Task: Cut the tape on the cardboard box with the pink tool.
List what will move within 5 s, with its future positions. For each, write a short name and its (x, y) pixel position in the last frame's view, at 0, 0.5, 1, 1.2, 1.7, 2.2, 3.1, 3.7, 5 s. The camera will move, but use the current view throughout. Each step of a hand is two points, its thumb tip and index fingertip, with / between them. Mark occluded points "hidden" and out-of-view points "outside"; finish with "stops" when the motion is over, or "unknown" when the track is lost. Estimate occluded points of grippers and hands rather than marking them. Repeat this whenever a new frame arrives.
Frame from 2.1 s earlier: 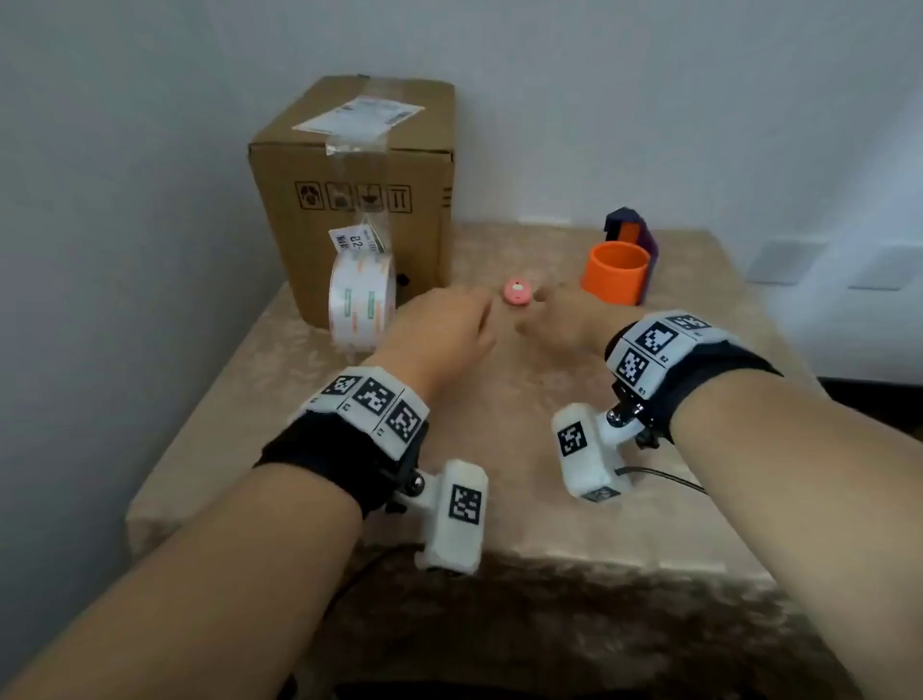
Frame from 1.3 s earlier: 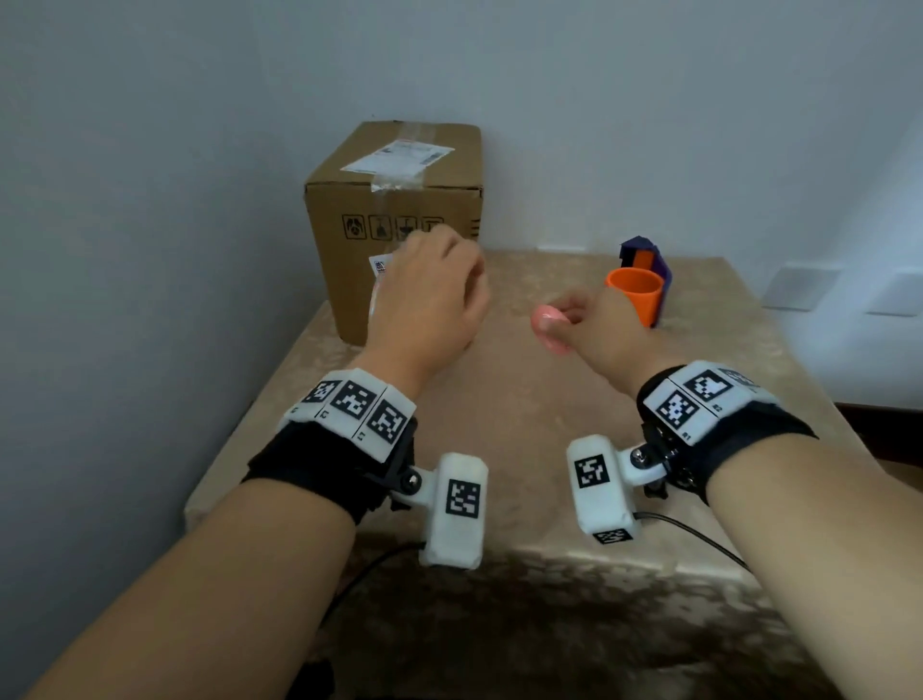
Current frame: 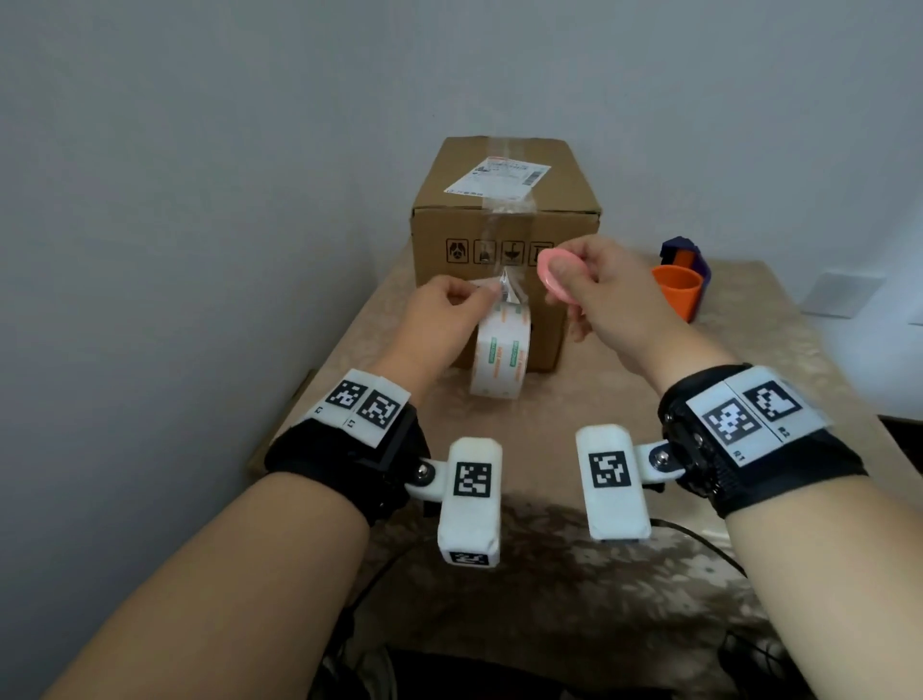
clear tape roll: (500, 351) (501, 350) (496, 353) (497, 352) (491, 362) (489, 363) (482, 362) (480, 363) (485, 352)
small pink cutter: (561, 271) (544, 264) (528, 267) (544, 259) (504, 276) (493, 288) (485, 285) (484, 287) (489, 282)
left hand: (495, 274)/(485, 283) (491, 282)/(501, 294) (494, 285)/(499, 294) (491, 291)/(497, 298) (490, 297)/(497, 308) (491, 297)/(491, 307) (486, 294)/(480, 272) stops
right hand: (554, 256)/(547, 252) (533, 262)/(528, 247) (518, 265)/(515, 257) (528, 257)/(528, 253) (498, 277)/(491, 267) (490, 286)/(482, 279) (484, 286)/(476, 279) (482, 289)/(474, 278) (480, 274)/(477, 268)

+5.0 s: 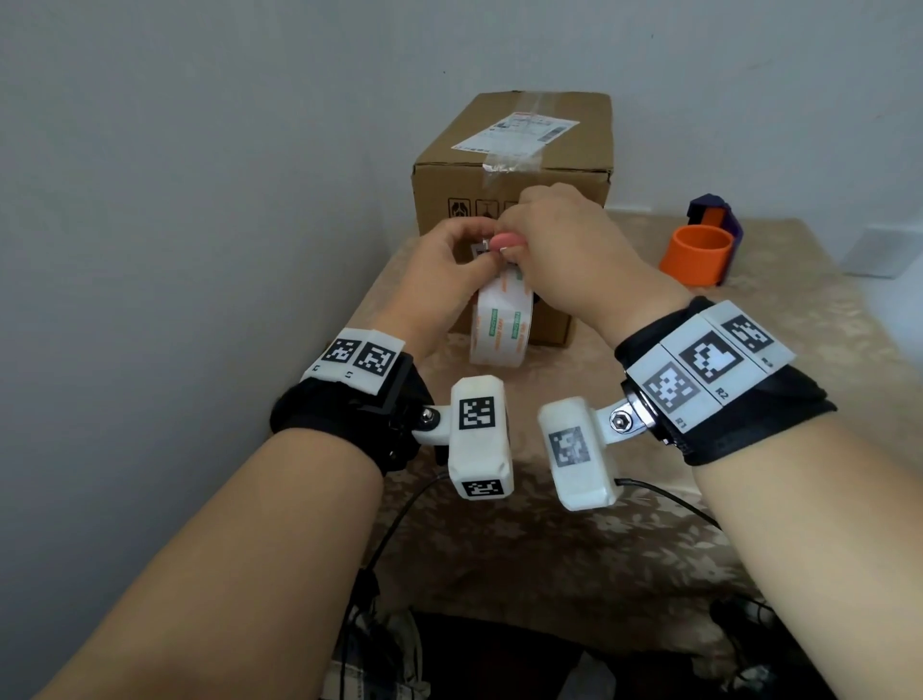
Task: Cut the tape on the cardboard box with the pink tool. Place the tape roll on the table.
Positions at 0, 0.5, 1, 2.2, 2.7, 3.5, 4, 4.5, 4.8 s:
clear tape roll: (502, 318) (493, 331) (485, 356) (703, 317) (665, 307) stops
small pink cutter: (506, 241) (517, 257) (617, 197) (789, 341) stops
left hand: (507, 251)/(499, 228) (514, 261)/(504, 225) (500, 296)/(503, 270) (721, 291)/(736, 264) (517, 187)/(504, 138) (492, 183)/(445, 156) (499, 236)/(440, 153) (509, 233)/(498, 156) (500, 260)/(495, 162)
right hand: (496, 234)/(493, 229) (509, 258)/(504, 252) (603, 201)/(596, 185) (812, 317)/(799, 289) (625, 218)/(638, 168) (513, 174)/(573, 155) (507, 237)/(567, 167) (521, 264)/(568, 172) (549, 248)/(564, 175)

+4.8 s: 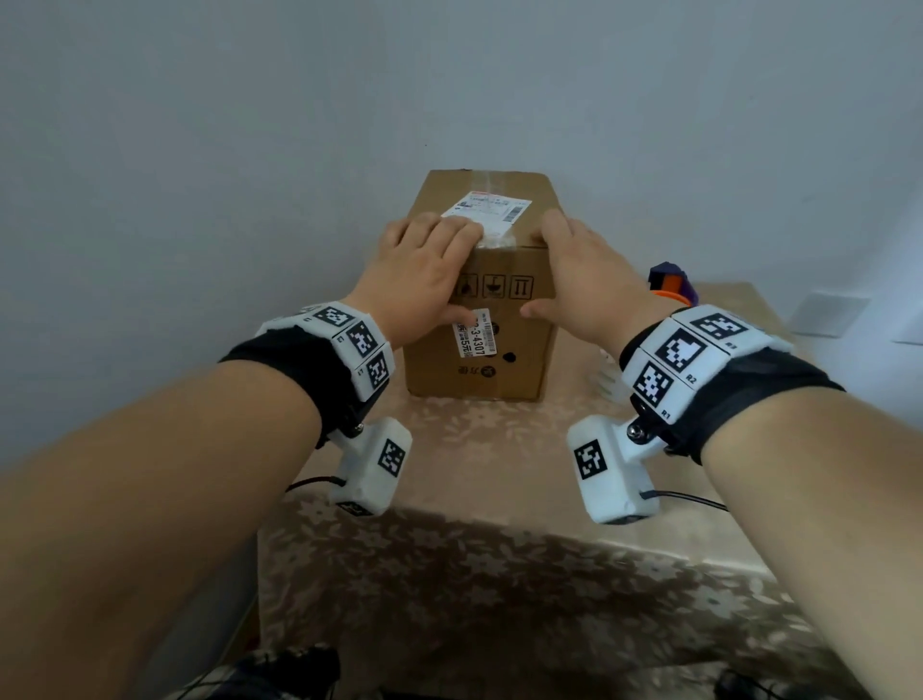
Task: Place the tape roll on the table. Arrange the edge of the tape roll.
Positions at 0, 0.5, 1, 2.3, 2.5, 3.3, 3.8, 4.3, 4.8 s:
brown cardboard box: (482, 283) (484, 280) (484, 280) (430, 239) stops
clear tape roll: (611, 378) (611, 378) (611, 378) (611, 378) (611, 378) (611, 378) (657, 365) (608, 348) (567, 343)
left hand: (478, 322)/(472, 232) (515, 288)/(508, 235) (496, 304)/(504, 238) (413, 233)/(427, 186) (413, 235)/(421, 175) (637, 294)/(633, 274) (663, 390)/(652, 370) (599, 340)/(606, 337) (575, 322)/(580, 328)
right hand: (523, 312)/(536, 247) (527, 295)/(534, 243) (518, 295)/(539, 246) (458, 232)/(461, 187) (471, 238)/(472, 174) (719, 310)/(710, 298) (695, 393)/(702, 347) (592, 358)/(619, 305) (586, 327)/(589, 300)

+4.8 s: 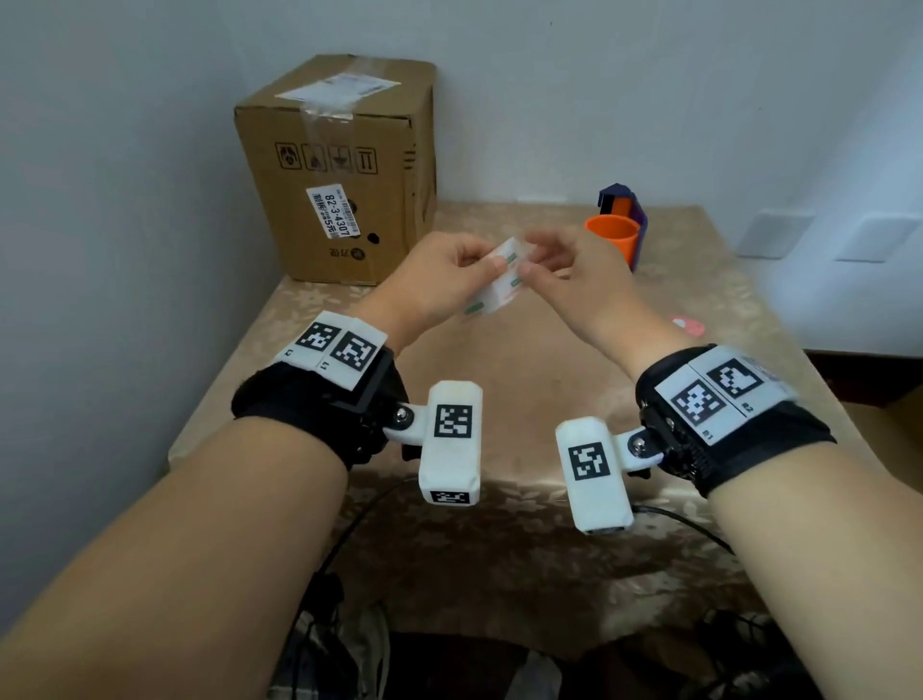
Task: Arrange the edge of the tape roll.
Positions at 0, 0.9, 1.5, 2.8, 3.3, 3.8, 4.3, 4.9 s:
clear tape roll: (496, 279) (506, 277) (506, 280) (504, 294) (529, 276) (512, 277) (509, 279) (491, 278)
left hand: (507, 255)/(514, 262) (518, 253)/(537, 260) (518, 256)/(537, 265) (519, 270)/(530, 287) (527, 251)/(531, 257) (521, 255)/(519, 268) (506, 259)/(504, 275) (487, 258)/(470, 282)
right hand: (521, 260)/(525, 230) (504, 288)/(525, 246) (503, 290)/(532, 223) (532, 267)/(546, 262) (567, 251)/(577, 228) (566, 253)/(563, 250) (560, 262)/(553, 260) (528, 262)/(528, 266)

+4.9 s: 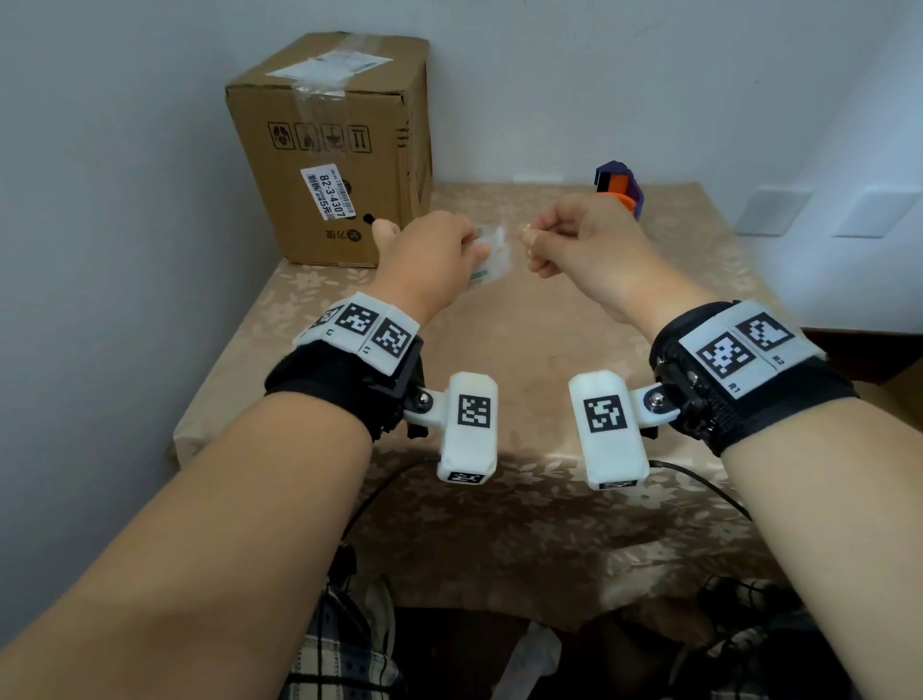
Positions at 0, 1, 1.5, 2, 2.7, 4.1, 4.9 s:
clear tape roll: (486, 255) (497, 273) (491, 283) (488, 283) (482, 289) (521, 298) (510, 297)
left hand: (482, 235)/(465, 260) (498, 254)/(487, 266) (494, 257)/(504, 250) (493, 261)/(506, 255) (487, 260)/(513, 260) (516, 239)/(517, 235) (505, 224)/(505, 227)
right hand: (522, 238)/(522, 241) (548, 219)/(551, 226) (545, 215)/(537, 207) (532, 250)/(528, 231) (540, 242)/(537, 252) (520, 229)/(510, 220) (500, 261)/(507, 229)

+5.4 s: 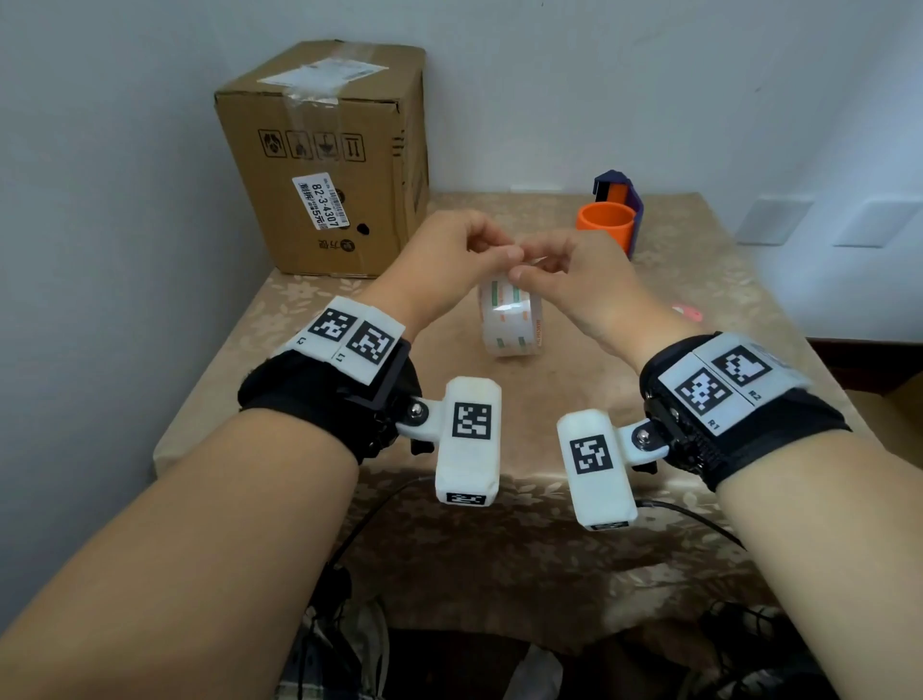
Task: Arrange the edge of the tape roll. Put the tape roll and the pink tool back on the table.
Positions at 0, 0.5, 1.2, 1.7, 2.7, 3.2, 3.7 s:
clear tape roll: (512, 313) (514, 312) (525, 314) (511, 238) (495, 215) (487, 211) (487, 211)
small pink cutter: (689, 312) (689, 312) (689, 312) (689, 312) (689, 312) (689, 312) (628, 302)
left hand: (520, 246)/(518, 245) (512, 255)/(519, 271) (516, 230)/(514, 250) (531, 259)/(524, 239) (501, 230)/(502, 220) (536, 247)/(525, 235) (497, 265)/(489, 254)
right hand: (506, 267)/(499, 250) (506, 296)/(513, 253) (530, 245)/(528, 257) (544, 236)/(538, 230) (617, 216)/(600, 216) (675, 298)/(674, 297) (628, 299)/(637, 303)

